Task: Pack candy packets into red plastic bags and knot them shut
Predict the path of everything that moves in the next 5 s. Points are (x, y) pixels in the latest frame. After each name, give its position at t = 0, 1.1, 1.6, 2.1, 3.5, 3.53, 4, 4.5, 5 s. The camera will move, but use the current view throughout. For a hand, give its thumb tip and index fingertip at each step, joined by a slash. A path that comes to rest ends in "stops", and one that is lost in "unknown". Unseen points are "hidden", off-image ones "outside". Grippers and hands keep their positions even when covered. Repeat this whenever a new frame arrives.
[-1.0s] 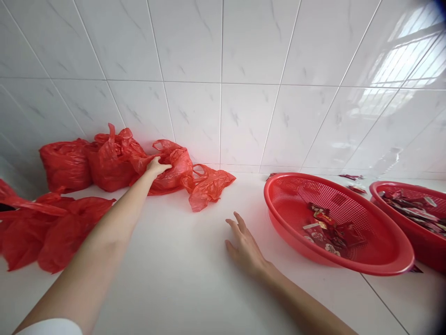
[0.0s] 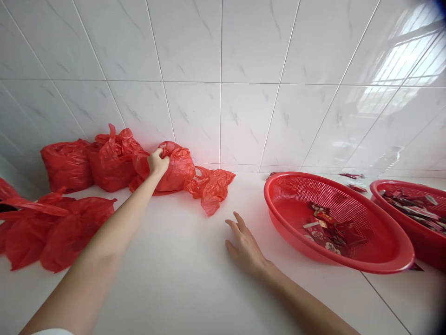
red plastic bag with loop handles: hidden (194, 174) (226, 228) (232, 235) (215, 234) (216, 234) (212, 238) (217, 248) (223, 236)
right hand: (232, 242)/(226, 224) (226, 233)/(235, 206) (242, 217)/(238, 226) (237, 221)/(233, 230) (238, 232)/(233, 211) (234, 236)/(226, 216) (225, 262)/(241, 260) (242, 246)/(250, 259) (241, 244)/(245, 239)

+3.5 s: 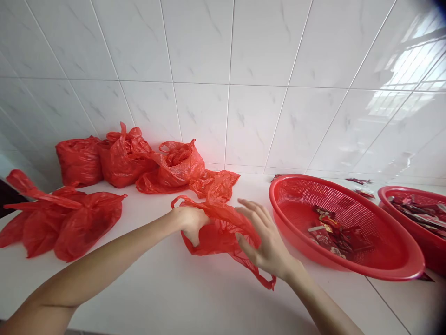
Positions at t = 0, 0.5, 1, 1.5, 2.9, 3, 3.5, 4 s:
red plastic bag with loop handles: (222, 233) (217, 236) (223, 247) (227, 235) (226, 242) (226, 238) (227, 238) (229, 236)
left hand: (209, 239)/(205, 234) (197, 245)/(195, 233) unknown
right hand: (240, 235)/(233, 215) (229, 261)/(245, 260) (246, 245)/(255, 258) (245, 244)/(248, 240) (247, 244)/(251, 238) (251, 248)/(253, 239) (263, 247)/(257, 241) (259, 244)/(255, 242)

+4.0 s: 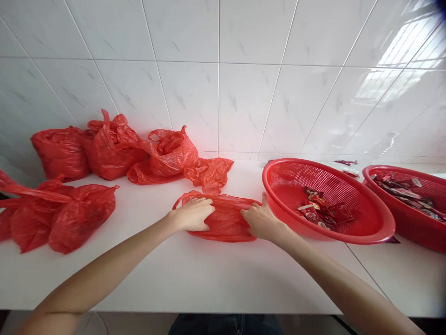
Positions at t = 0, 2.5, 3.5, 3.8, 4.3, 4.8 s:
handful of red candy packets: (321, 209) (309, 192) (304, 200) (292, 170) (215, 212) (219, 218)
left hand: (206, 227)/(207, 222) (242, 278)/(246, 281) (242, 278)/(246, 280) (239, 271)/(247, 270) (230, 253)/(242, 242) (231, 252)/(241, 249)
right hand: (253, 224)/(249, 222) (310, 177)/(309, 178) (300, 206)/(299, 195) (279, 179)/(279, 169) (213, 210)/(213, 208) (220, 201)/(222, 202)

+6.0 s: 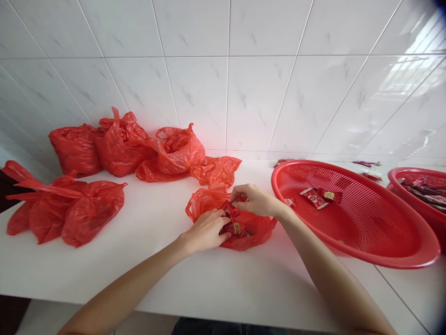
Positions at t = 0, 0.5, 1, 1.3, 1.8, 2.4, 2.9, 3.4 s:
small red and gold candy packet: (236, 228) (227, 205) (225, 199) (222, 200) (219, 199) (222, 202) (222, 204) (222, 206)
left hand: (230, 232)/(229, 232) (221, 209)/(222, 202) (221, 207)/(223, 200) (218, 203)/(221, 209) (211, 197)/(217, 206) (217, 203)/(219, 200) (219, 205)/(221, 201) (220, 207)/(220, 205)
right hand: (239, 204)/(235, 204) (239, 206)/(234, 205) (226, 205)/(228, 204) (225, 207)/(228, 205) (226, 198)/(226, 201) (226, 206)/(224, 197) (222, 211)/(224, 208) (220, 213)/(224, 211)

